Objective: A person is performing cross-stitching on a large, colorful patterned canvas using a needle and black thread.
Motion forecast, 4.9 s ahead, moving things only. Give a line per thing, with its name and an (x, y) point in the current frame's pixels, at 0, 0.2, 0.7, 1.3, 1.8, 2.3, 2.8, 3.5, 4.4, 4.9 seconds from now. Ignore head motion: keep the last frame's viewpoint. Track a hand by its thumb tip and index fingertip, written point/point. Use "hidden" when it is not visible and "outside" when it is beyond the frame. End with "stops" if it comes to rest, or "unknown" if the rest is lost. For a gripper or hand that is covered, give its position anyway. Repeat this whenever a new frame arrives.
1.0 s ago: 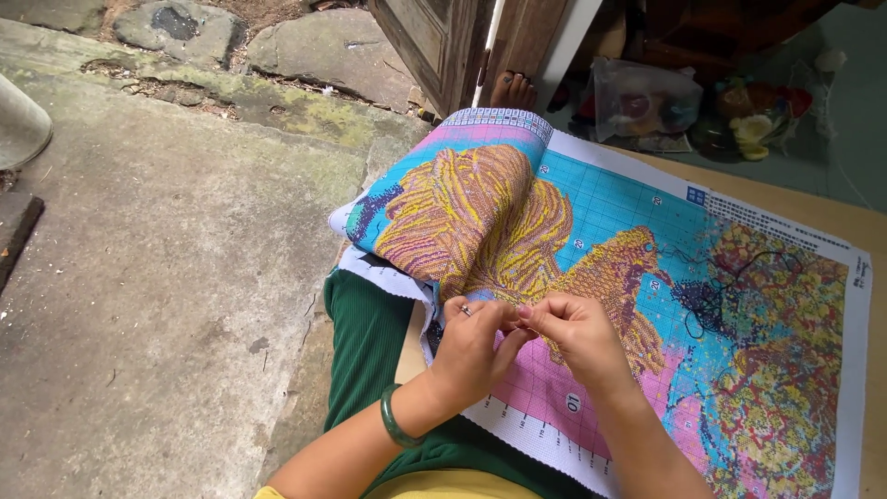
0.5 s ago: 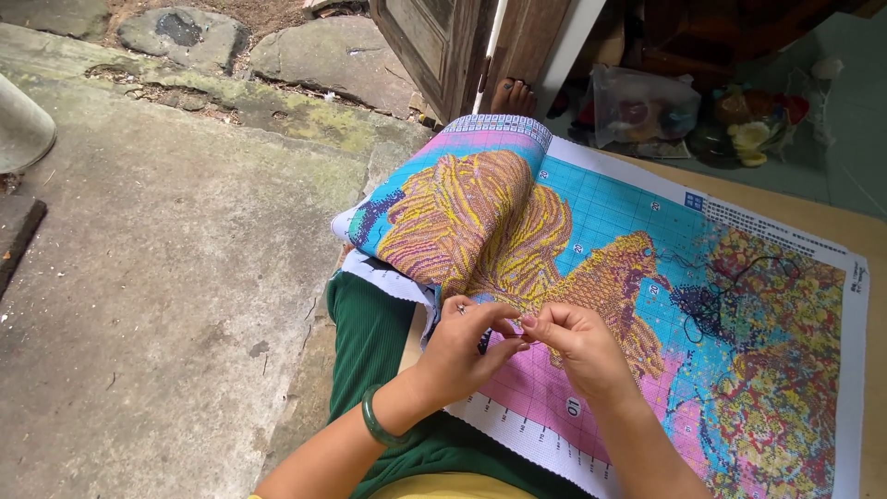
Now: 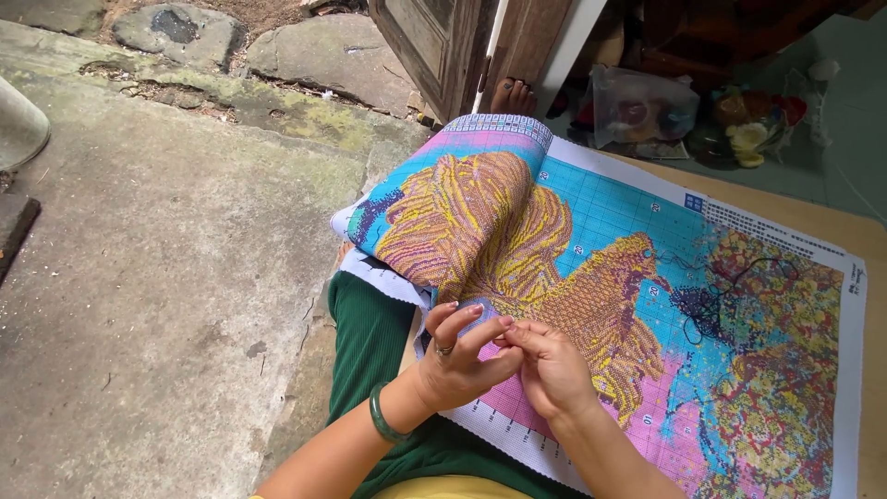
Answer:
colorful cross-stitch canvas: (607, 304) (607, 304) (607, 304) (607, 304) (607, 304) (609, 308) (608, 324) (605, 313) (606, 313) (608, 305)
needle with black thread: (507, 334) (506, 325) (512, 309) (506, 307) (519, 349) (530, 371) (552, 386) (578, 375) (555, 366) (518, 345)
left hand: (518, 338)/(514, 359) (509, 334)/(508, 344) (511, 310)/(506, 311) (500, 314)/(494, 319) (403, 370)/(379, 345) (443, 353)/(414, 330) (508, 367)/(503, 350) (504, 364)/(508, 358) (505, 360)/(506, 363) (505, 339)/(506, 328)
right hand: (509, 327)/(506, 337) (512, 315)/(507, 329) (515, 318)/(512, 302) (539, 291)/(531, 299) (550, 323)/(545, 333) (554, 369)/(548, 378) (579, 397)/(572, 393) (596, 379)/(604, 374) (564, 369)/(556, 361) (533, 351)/(521, 343)

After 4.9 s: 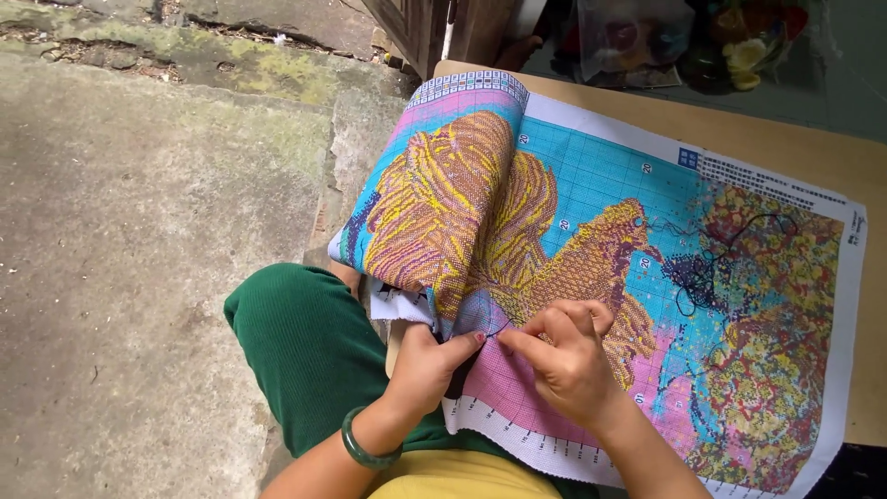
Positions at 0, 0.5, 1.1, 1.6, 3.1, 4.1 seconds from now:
colorful cross-stitch canvas: (593, 281) (598, 278) (596, 278) (598, 280) (587, 296) (585, 298)
needle with black thread: (498, 335) (497, 325) (496, 327) (499, 327) (487, 312) (526, 337)
left hand: (484, 329)/(486, 314) (494, 336)/(488, 315) (494, 338)/(488, 315) (496, 338)/(491, 317) (472, 323)/(475, 326) (482, 347)/(481, 313)
right hand: (514, 341)/(501, 334) (517, 324)/(498, 326) (512, 333)/(499, 330) (514, 333)/(502, 331) (502, 315)/(490, 312) (542, 346)/(540, 337)

